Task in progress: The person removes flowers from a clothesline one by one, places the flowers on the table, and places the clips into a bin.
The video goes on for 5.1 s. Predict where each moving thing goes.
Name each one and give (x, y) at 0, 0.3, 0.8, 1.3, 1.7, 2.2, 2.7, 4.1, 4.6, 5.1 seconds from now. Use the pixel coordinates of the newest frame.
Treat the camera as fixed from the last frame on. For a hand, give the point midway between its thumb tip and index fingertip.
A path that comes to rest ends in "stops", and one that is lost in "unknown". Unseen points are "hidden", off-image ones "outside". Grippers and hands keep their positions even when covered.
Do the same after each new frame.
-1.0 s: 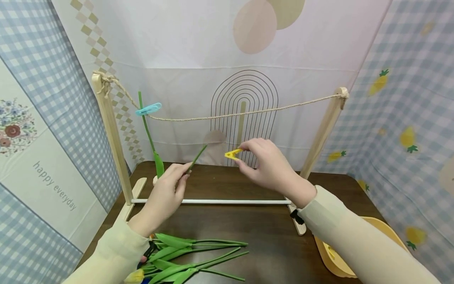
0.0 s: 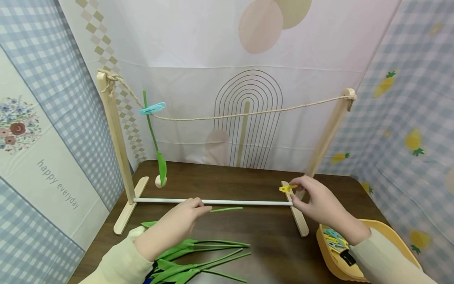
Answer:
yellow clothespin: (287, 189) (304, 200) (327, 213) (335, 227) (333, 231) (332, 232) (330, 232) hidden hidden hidden
white tulip with green stem: (186, 216) (184, 227) (183, 239) (183, 248) (183, 249) (183, 250) (183, 250) (180, 254) stops
left hand: (206, 210) (206, 221) (206, 236) (208, 247) (208, 251) (209, 254) (209, 255) (162, 155) (159, 142) (156, 138)
right hand: (291, 191) (308, 203) (331, 217) (337, 229) (335, 232) (334, 233) (333, 231) (233, 151) (193, 131) (168, 107)

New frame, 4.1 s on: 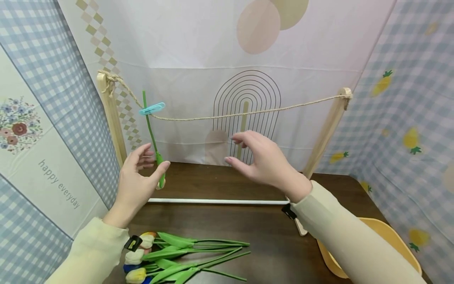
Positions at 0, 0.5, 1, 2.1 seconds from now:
left hand: (161, 154) (158, 141) (155, 138) (158, 142)
right hand: (231, 150) (191, 131) (167, 107) (159, 118)

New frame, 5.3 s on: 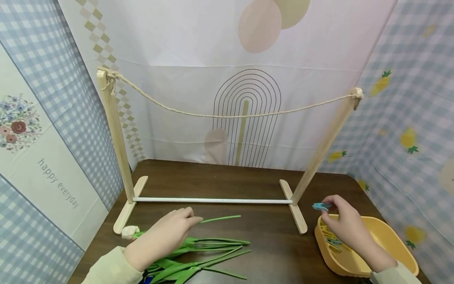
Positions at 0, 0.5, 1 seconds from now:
light blue clothespin: (321, 207) (335, 224) (339, 230)
white tulip with green stem: (182, 224) (185, 237) (186, 241)
left hand: (200, 221) (204, 236) (204, 252)
right hand: (324, 207) (338, 225) (340, 228)

